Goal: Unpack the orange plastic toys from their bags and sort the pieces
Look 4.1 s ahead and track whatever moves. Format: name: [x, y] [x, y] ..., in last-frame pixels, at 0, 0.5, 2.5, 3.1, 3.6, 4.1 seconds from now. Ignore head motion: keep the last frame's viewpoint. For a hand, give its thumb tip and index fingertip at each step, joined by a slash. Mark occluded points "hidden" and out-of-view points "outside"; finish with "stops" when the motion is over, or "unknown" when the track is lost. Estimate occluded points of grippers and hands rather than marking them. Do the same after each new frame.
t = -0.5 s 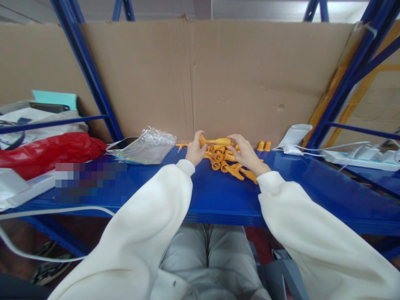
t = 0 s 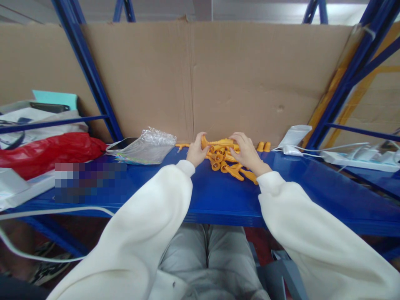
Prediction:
orange T-shaped corkscrew handle: [204, 142] [202, 142] [205, 143] [211, 143] [216, 145] [223, 138]
orange plastic cone cap: [226, 142] [229, 141] [262, 148] stops
left hand: [206, 146]/[206, 134] [205, 146]/[204, 135] [207, 148]/[210, 143] [208, 150]/[216, 144] [211, 151]/[220, 144] [228, 158]/[226, 159]
right hand: [229, 147]/[225, 138] [233, 147]/[229, 139] [260, 150]/[259, 154] [218, 146]/[224, 154] [216, 150]/[220, 150] [222, 144]/[227, 143]

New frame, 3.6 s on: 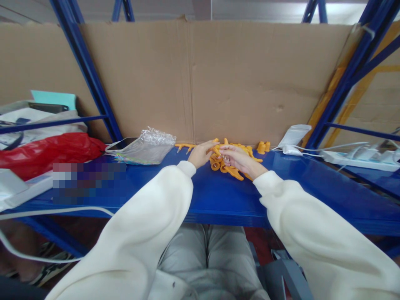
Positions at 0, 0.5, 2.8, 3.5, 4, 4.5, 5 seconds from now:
orange T-shaped corkscrew handle: [216, 145] [223, 138] hidden [181, 145] stops
left hand: [211, 151]/[220, 143] [228, 158]/[226, 159] unknown
right hand: [216, 150]/[219, 150] [222, 144]/[227, 143] [223, 150]/[221, 151] [217, 159]/[215, 158] [216, 163]/[212, 154] [216, 161]/[213, 152] [215, 156]/[214, 147]

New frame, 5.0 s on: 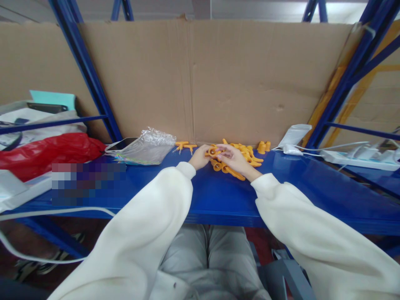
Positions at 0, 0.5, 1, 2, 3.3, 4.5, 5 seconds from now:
orange T-shaped corkscrew handle: [208, 153] [214, 151] [206, 141] [204, 145] stops
orange plastic cone cap: [213, 152] [222, 149] [223, 146] [225, 145] [272, 146] [270, 150] [269, 149]
left hand: [214, 155]/[216, 151] [215, 154]/[220, 148] [208, 146]/[212, 142] [204, 147]/[207, 139] [203, 149]/[205, 141] stops
right hand: [216, 156]/[214, 147] [215, 155]/[216, 142] [229, 152]/[226, 145] [227, 149]/[226, 142] [266, 149]/[270, 150] [264, 156]/[266, 154] [264, 154]/[265, 152]

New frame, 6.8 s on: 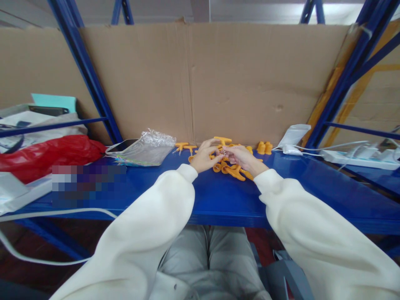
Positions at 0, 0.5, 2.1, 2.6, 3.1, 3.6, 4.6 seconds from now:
orange T-shaped corkscrew handle: [223, 140] [223, 141] hidden [186, 146] stops
orange T-shaped corkscrew handle: hidden hidden [201, 153] [201, 153] [201, 155] [214, 139] [210, 151]
orange plastic cone cap: [191, 159] [191, 159] [191, 159] [191, 159] [195, 158] [206, 147] [229, 148]
right hand: [218, 145]/[225, 153] [217, 145]/[224, 154] [215, 170]/[208, 162] [215, 169]/[208, 162] [215, 168]/[209, 162] [217, 149]/[211, 146] [231, 142]/[227, 145]

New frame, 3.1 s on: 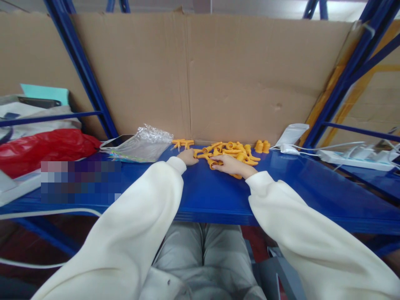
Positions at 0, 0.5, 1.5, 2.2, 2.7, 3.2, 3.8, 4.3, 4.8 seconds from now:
orange T-shaped corkscrew handle: [198, 152] [212, 136] [207, 148] [201, 145] [202, 145] [200, 144] [200, 143] [201, 146] [199, 147]
orange plastic cone cap: [192, 155] [202, 144] [226, 145] [220, 145] [222, 144] [220, 144] [220, 144] [228, 141] [265, 141]
left hand: [199, 158]/[196, 154] [208, 143]/[206, 137] [211, 150]/[213, 144] [202, 148]/[205, 142] [201, 148]/[205, 142] [201, 147]/[204, 141] [200, 147]/[203, 141] [204, 150]/[203, 143] [201, 150]/[202, 144]
right hand: [212, 166]/[206, 159] [214, 147]/[208, 144] [228, 140]/[224, 142] [221, 147]/[220, 143] [225, 149]/[223, 142] [223, 146]/[223, 140] [222, 146]/[224, 142] [235, 146]/[230, 139] [261, 146]/[267, 140]

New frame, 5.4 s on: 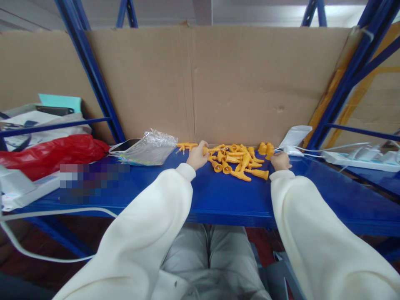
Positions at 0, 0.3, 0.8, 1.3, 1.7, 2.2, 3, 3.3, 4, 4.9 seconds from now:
orange T-shaped corkscrew handle: [205, 151] [206, 150] [206, 150] [206, 149] [209, 143] [218, 145] [233, 137] [232, 138] [192, 133] [189, 147]
orange plastic cone cap: [269, 149] [269, 152] [265, 151] [261, 150] stops
left hand: [207, 154]/[208, 148] [207, 154]/[209, 148] [207, 154]/[209, 148] [206, 153]/[209, 147] [207, 150]/[213, 146] [215, 146]/[219, 136] [229, 157]/[229, 159] [230, 155]/[229, 158] [195, 147]/[197, 148] [190, 151]/[191, 150]

